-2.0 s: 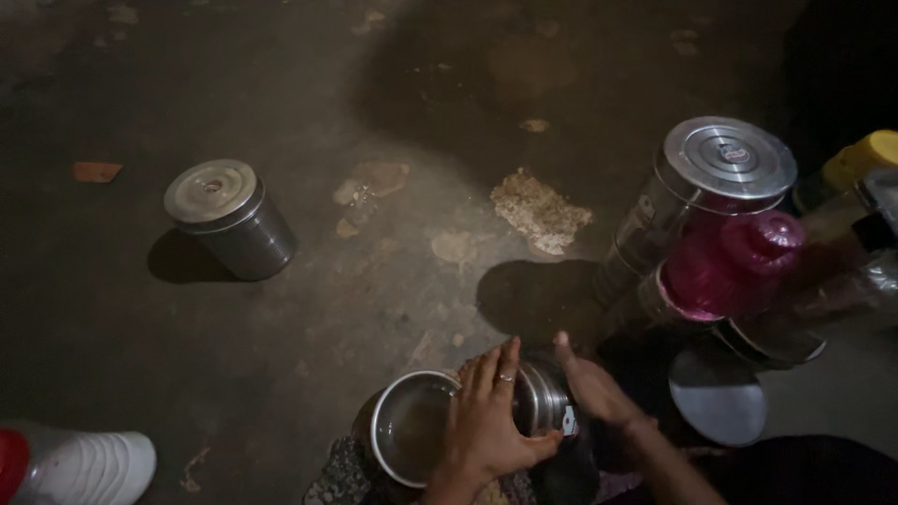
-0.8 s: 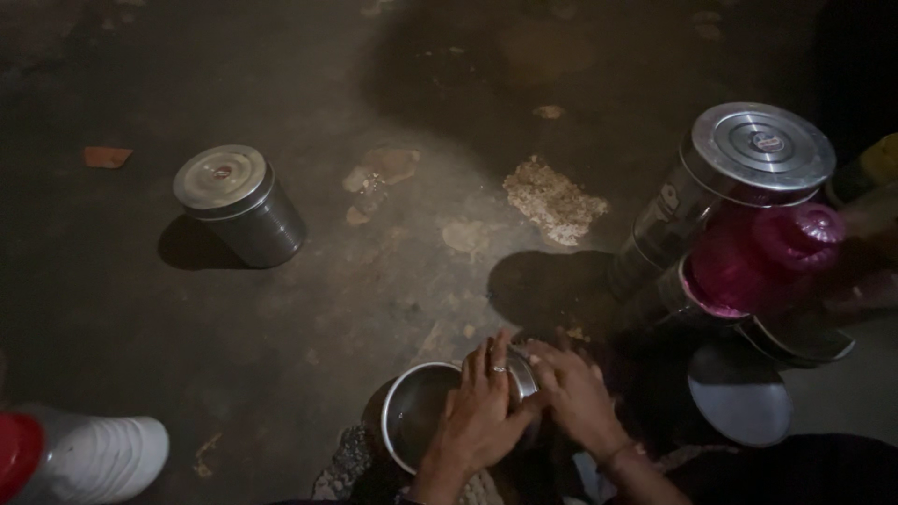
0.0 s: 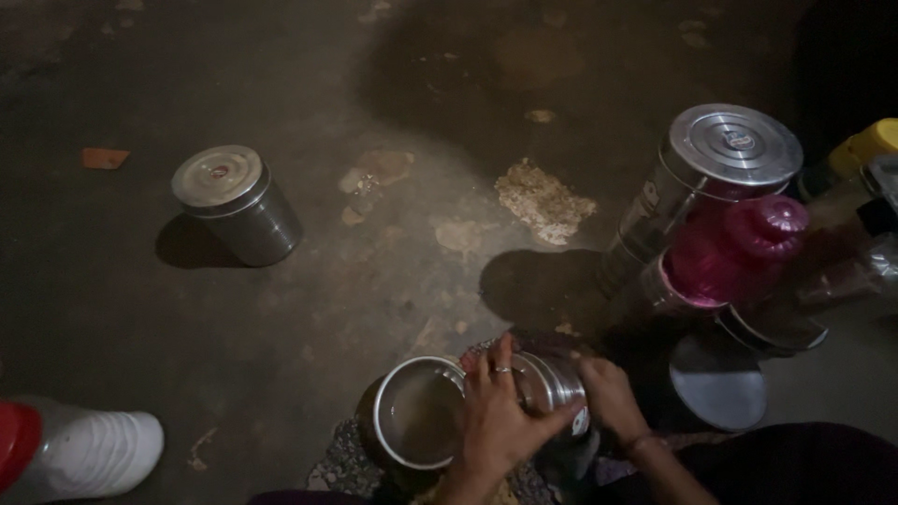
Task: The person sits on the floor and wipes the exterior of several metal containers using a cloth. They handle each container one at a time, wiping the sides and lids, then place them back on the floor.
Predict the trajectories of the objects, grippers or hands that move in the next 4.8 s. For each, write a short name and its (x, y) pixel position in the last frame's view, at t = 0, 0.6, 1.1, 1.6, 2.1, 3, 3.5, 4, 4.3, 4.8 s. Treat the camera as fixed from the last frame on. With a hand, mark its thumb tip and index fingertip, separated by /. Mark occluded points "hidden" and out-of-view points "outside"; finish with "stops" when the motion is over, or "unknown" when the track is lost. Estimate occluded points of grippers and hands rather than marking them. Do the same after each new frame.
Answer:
small ribbed steel canister with lid: (547, 391) (544, 389) (534, 382) (531, 393) (528, 396) (535, 383) (515, 381) (534, 378) (527, 374) (540, 379)
blue-grey cloth: (585, 438) (591, 384) (596, 374) (574, 386) (553, 376) (612, 406) (559, 372) (556, 375) (567, 375) (564, 421)
left hand: (577, 405)/(499, 336) (558, 401)/(499, 341) (552, 413)/(509, 335) (550, 437)/(519, 326) (539, 439)/(514, 352) (553, 422)/(521, 333) (535, 385)/(488, 327) (546, 375)/(499, 322) (518, 350)/(489, 312) (567, 394)/(527, 331)
right hand: (577, 363)/(568, 366) (606, 368)/(607, 366) (628, 348)/(618, 344) (576, 347)/(575, 353) (547, 384)/(544, 365) (654, 397)/(632, 384) (537, 392)/(530, 366) (553, 323)/(535, 329) (545, 424)/(547, 390) (560, 338)/(528, 333)

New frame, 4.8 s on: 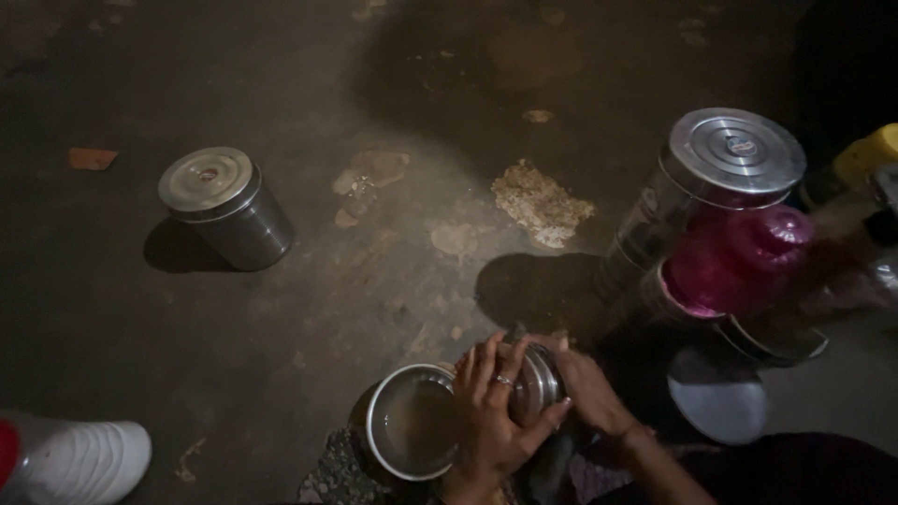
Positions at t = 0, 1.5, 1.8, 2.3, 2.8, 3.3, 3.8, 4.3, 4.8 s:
small ribbed steel canister with lid: (536, 386) (513, 398) (526, 393) (519, 369) (508, 375) (523, 386) (533, 397) (518, 391) (519, 377)
blue-grey cloth: (561, 428) (544, 428) (561, 427) (557, 404) (532, 395) (571, 404) (594, 382) (582, 407) (585, 453)
left hand: (564, 402)/(523, 337) (534, 420)/(490, 341) (537, 419)/(493, 335) (524, 377)/(475, 311) (525, 385)/(478, 320) (527, 401)/(477, 342) (513, 406)/(477, 337) (515, 417)/(469, 341) (516, 401)/(459, 333)
right hand: (557, 343)/(525, 337) (524, 354)/(511, 359) (523, 333)/(513, 351) (532, 433)/(541, 405) (536, 352)/(525, 346) (571, 346)/(552, 355) (610, 331)/(551, 333) (604, 342)/(551, 347) (597, 389)/(569, 382)

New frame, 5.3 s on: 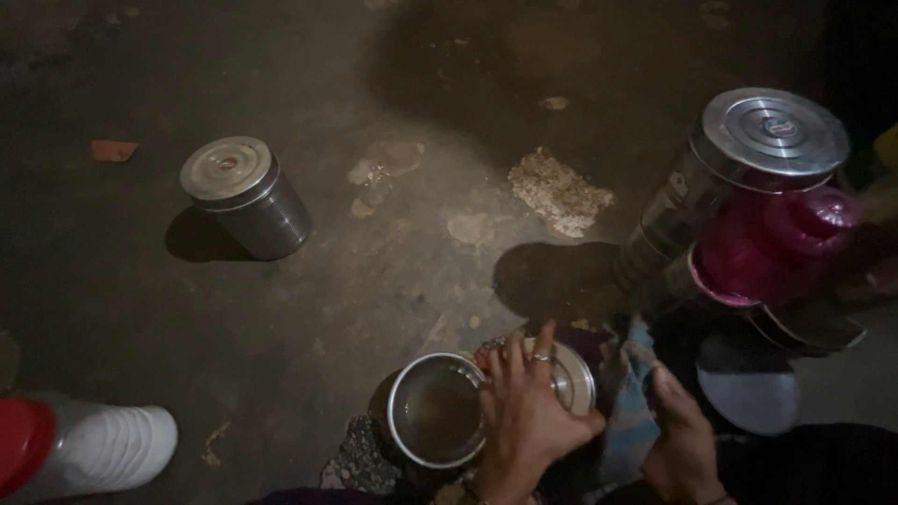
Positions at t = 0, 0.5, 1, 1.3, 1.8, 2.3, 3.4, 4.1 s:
small ribbed steel canister with lid: (564, 384) (583, 385) (565, 373) (562, 370) (557, 374) stops
blue-grey cloth: (630, 403) (621, 371) (540, 356) (511, 362) (579, 329) (555, 366) (599, 372) (569, 357)
left hand: (592, 416)/(541, 323) (596, 439)/(538, 317) (571, 419)/(524, 327) (544, 399)/(523, 340) (567, 424)/(525, 328) (556, 419)/(527, 321) (563, 426)/(527, 322) (541, 395)/(519, 321)
right hand: (661, 368)/(631, 347) (634, 381)/(619, 347) (535, 439)/(541, 366) (509, 439)/(509, 362) (557, 345)/(582, 301) (546, 421)/(543, 382) (564, 410)/(598, 356) (534, 400)/(568, 335)

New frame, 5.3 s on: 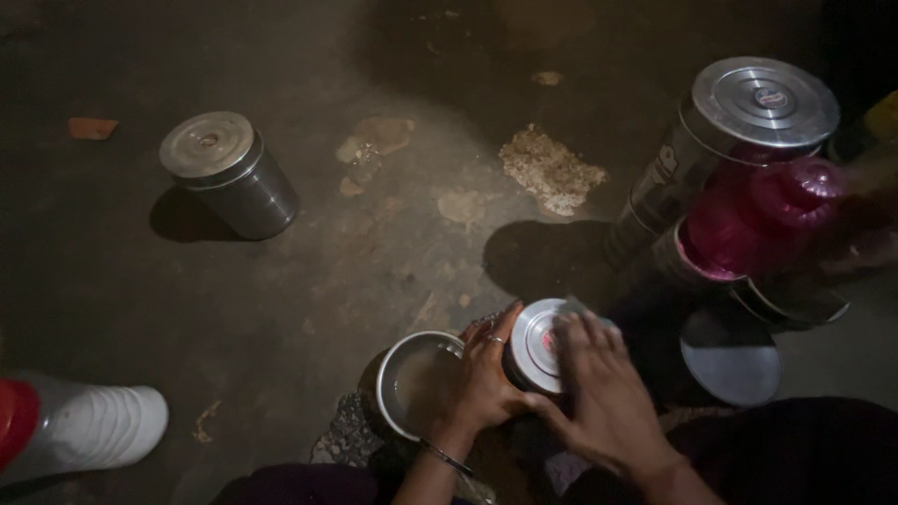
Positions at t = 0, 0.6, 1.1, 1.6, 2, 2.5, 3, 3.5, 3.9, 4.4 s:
blue-grey cloth: (582, 330) (574, 311) (570, 318) (555, 316) (565, 329) (588, 325) (558, 309) (578, 326) (595, 336) (551, 329)
left hand: (555, 403)/(515, 301) (543, 373)/(513, 300) (562, 410)/(512, 305) (551, 383)/(529, 332) (541, 371)/(544, 342) (545, 369)/(532, 328) (556, 385)/(530, 315) (561, 387)/(530, 325) (558, 386)/(536, 337) (549, 405)/(507, 334)
right hand: (528, 395)/(570, 317) (506, 365)/(531, 293) (524, 339)/(557, 302) (512, 395)/(508, 338) (540, 438)/(529, 389) (515, 373)/(565, 297) (545, 405)/(507, 330) (533, 390)/(528, 310) (515, 368)/(565, 293) (533, 382)/(540, 313)

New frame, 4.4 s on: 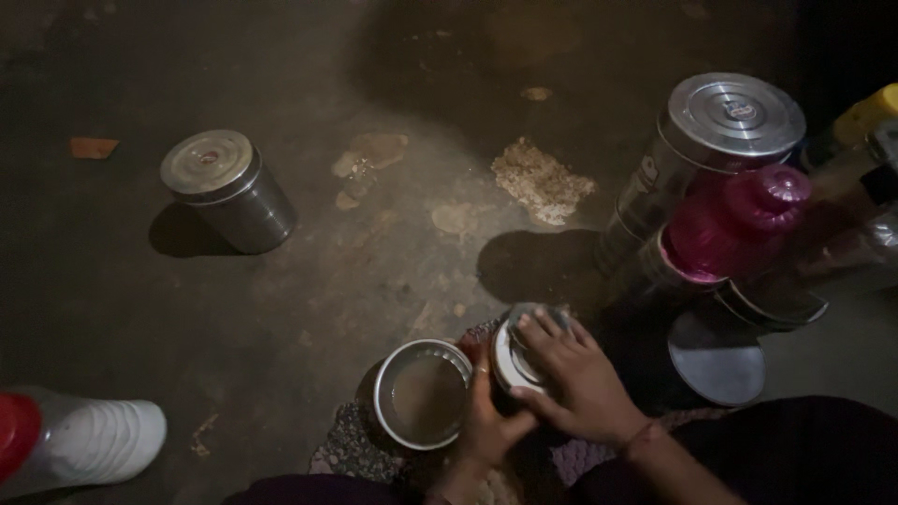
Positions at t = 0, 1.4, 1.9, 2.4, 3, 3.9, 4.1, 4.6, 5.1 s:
small ribbed steel canister with lid: (530, 356) (543, 351) (539, 354) (540, 354) stops
blue-grey cloth: (540, 334) (676, 362) (530, 349) (591, 347) (593, 355) (602, 366) (610, 370) (598, 346) (617, 395)
left hand: (540, 410)/(498, 341) (549, 359)/(498, 303) (535, 409)/(501, 310) (546, 404)/(505, 309) (534, 386)/(521, 335) (532, 373)/(520, 347) (549, 404)/(523, 333) (562, 407)/(521, 323) (560, 405)/(512, 313)
right hand: (523, 386)/(529, 319) (690, 359)/(682, 342) (513, 421)/(505, 370) (537, 386)/(576, 343) (503, 397)/(505, 345) (488, 375)/(511, 320) (493, 354)/(538, 310) (533, 342)/(579, 333) (628, 357)/(626, 333)

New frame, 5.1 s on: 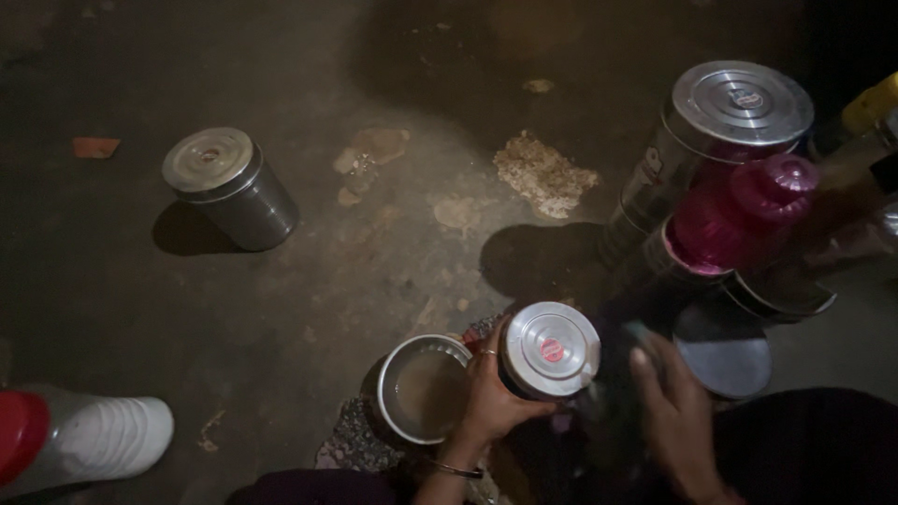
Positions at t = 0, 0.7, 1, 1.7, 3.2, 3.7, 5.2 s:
blue-grey cloth: (620, 393) (586, 352) (578, 332) (563, 329) (566, 371) (595, 406) (590, 343)
left hand: (563, 403)/(514, 311) (560, 407)/(519, 321) (545, 369)/(507, 310) (551, 380)/(517, 329) (551, 403)/(515, 314) (552, 407)/(519, 318) (537, 390)/(516, 313)
right hand: (632, 354)/(629, 330) (547, 417)/(570, 343) (502, 365)/(538, 290) (508, 357)/(527, 292) (553, 415)/(559, 370) (532, 371)/(556, 289) (528, 393)/(569, 330)

